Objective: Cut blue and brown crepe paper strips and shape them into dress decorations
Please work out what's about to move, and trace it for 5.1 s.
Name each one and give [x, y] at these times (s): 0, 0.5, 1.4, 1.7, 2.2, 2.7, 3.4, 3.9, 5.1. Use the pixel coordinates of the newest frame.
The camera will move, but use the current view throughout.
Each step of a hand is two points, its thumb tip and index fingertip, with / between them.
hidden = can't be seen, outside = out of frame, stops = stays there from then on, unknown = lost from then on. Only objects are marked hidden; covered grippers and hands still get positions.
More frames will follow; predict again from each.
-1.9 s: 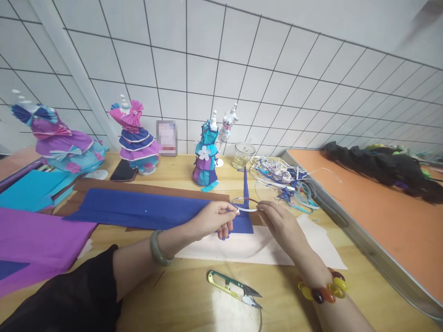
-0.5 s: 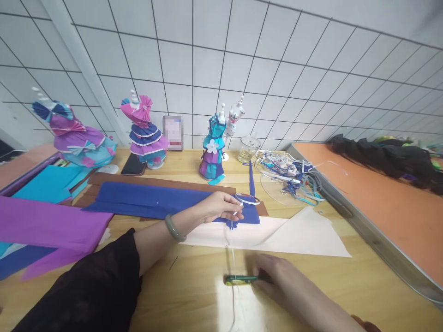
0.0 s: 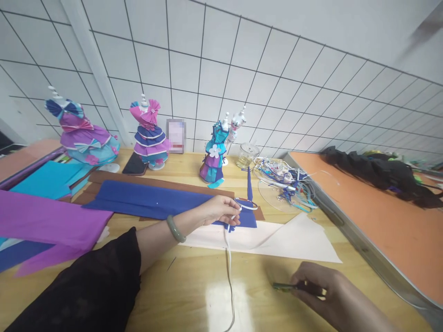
yellow-green thread snips: [299, 289] [284, 282] [245, 218] [248, 218] [253, 218] [255, 218] [254, 214] [255, 215] [250, 215]
long white tape backing strip: [229, 267] [226, 262] [219, 266] [218, 269] [215, 269] [209, 264] [211, 257] stops
left hand: [243, 213]/[240, 211] [243, 214]/[240, 212] [244, 223]/[245, 217] [244, 224]/[245, 219] [245, 219]/[247, 213] [244, 217]/[245, 219] [241, 213]/[245, 207] [244, 215]/[247, 210] [242, 215]/[247, 201]
right hand: [292, 288]/[294, 293] [284, 283]/[284, 294] [246, 221]/[244, 218] [247, 221]/[243, 220] [248, 215]/[248, 222] [247, 214]/[250, 221] [252, 218]/[250, 220] stops

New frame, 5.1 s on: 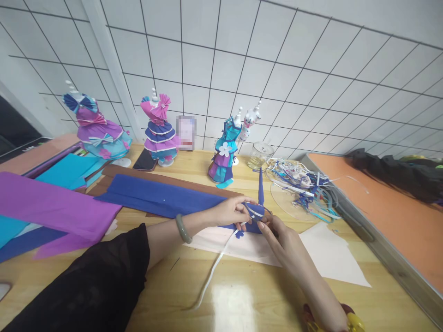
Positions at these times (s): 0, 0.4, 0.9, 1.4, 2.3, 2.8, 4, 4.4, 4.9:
yellow-green thread snips: [262, 221] [256, 221] [268, 234] [290, 217] [260, 282] [255, 277] stops
thin ring roll of double-sided tape: [254, 209] [254, 205] [252, 205] [265, 217] [273, 232] stops
long white tape backing strip: [215, 264] [219, 256] [215, 247] [216, 238] [207, 222] stops
left hand: [252, 221]/[258, 205] [252, 207]/[251, 194] [248, 202]/[245, 185] [253, 212]/[252, 187] [248, 203]/[250, 197] [247, 205]/[254, 202] stops
right hand: [260, 225]/[260, 225] [255, 226]/[255, 226] [260, 234]/[262, 230] [275, 214]/[270, 218] [255, 293]/[256, 275] [261, 209]/[261, 205] [259, 208]/[253, 202] [261, 208]/[254, 202] [259, 199]/[254, 203]

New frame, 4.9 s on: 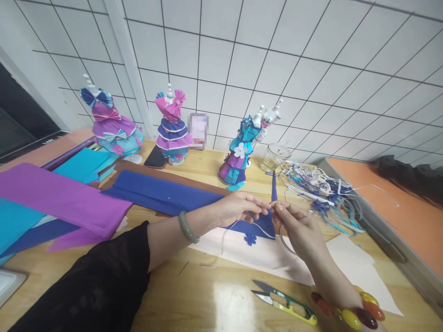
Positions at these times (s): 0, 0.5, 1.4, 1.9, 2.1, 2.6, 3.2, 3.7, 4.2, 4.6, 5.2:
left hand: [265, 212]/[271, 211] [263, 215]/[269, 212] [261, 213]/[266, 211] [238, 177]/[236, 171] [236, 174]/[231, 170] [237, 169]/[233, 169] [240, 169]/[236, 166] [240, 169]/[236, 167] [241, 168]/[236, 167] [240, 168]/[236, 168] [244, 170]/[241, 167]
right hand: [277, 207]/[270, 210] [274, 216]/[269, 212] [269, 214]/[267, 217] [272, 202]/[264, 200] [265, 191]/[260, 189] [253, 178]/[250, 174] [248, 175]/[247, 170] stops

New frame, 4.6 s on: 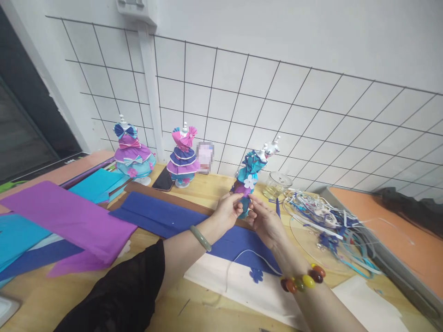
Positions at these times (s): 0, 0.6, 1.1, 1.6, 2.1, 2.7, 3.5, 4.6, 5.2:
small dark blue paper flower: [256, 274] [256, 274] [256, 274] [256, 274] [256, 274] [256, 274] [258, 274] [247, 196] [246, 195]
right hand: [253, 202]/[252, 196] [251, 203]/[248, 195] [250, 206]/[247, 195] [250, 192]/[250, 197] [251, 192]/[250, 197] [255, 193]/[255, 200] [272, 284]/[264, 283] [251, 196]/[251, 197] [249, 194]/[251, 195]

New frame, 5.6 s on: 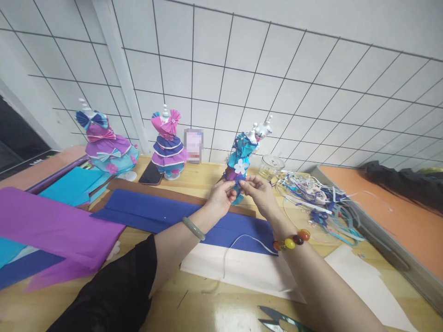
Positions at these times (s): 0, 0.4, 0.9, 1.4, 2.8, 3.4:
long white tape backing strip: [236, 239] [236, 239] [236, 239] [236, 239] [252, 239] [251, 238]
left hand: [237, 183]/[234, 181] [236, 182]/[234, 181] [237, 185]/[233, 183] [249, 195]/[237, 191] [267, 248]/[264, 248] [267, 249]/[263, 246]
right hand: [241, 182]/[243, 181] [241, 180]/[242, 181] [290, 202]/[286, 211] [351, 280]/[353, 291] [317, 214]/[313, 217] [306, 210]/[303, 211]

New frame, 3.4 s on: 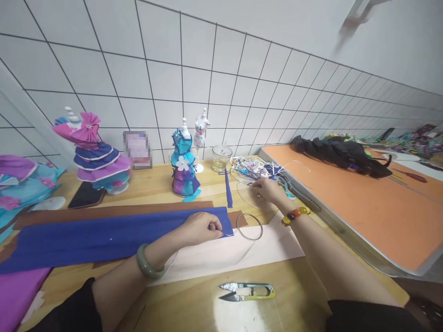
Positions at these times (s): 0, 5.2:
right hand: [254, 189]/[253, 189] [268, 188]/[269, 194]

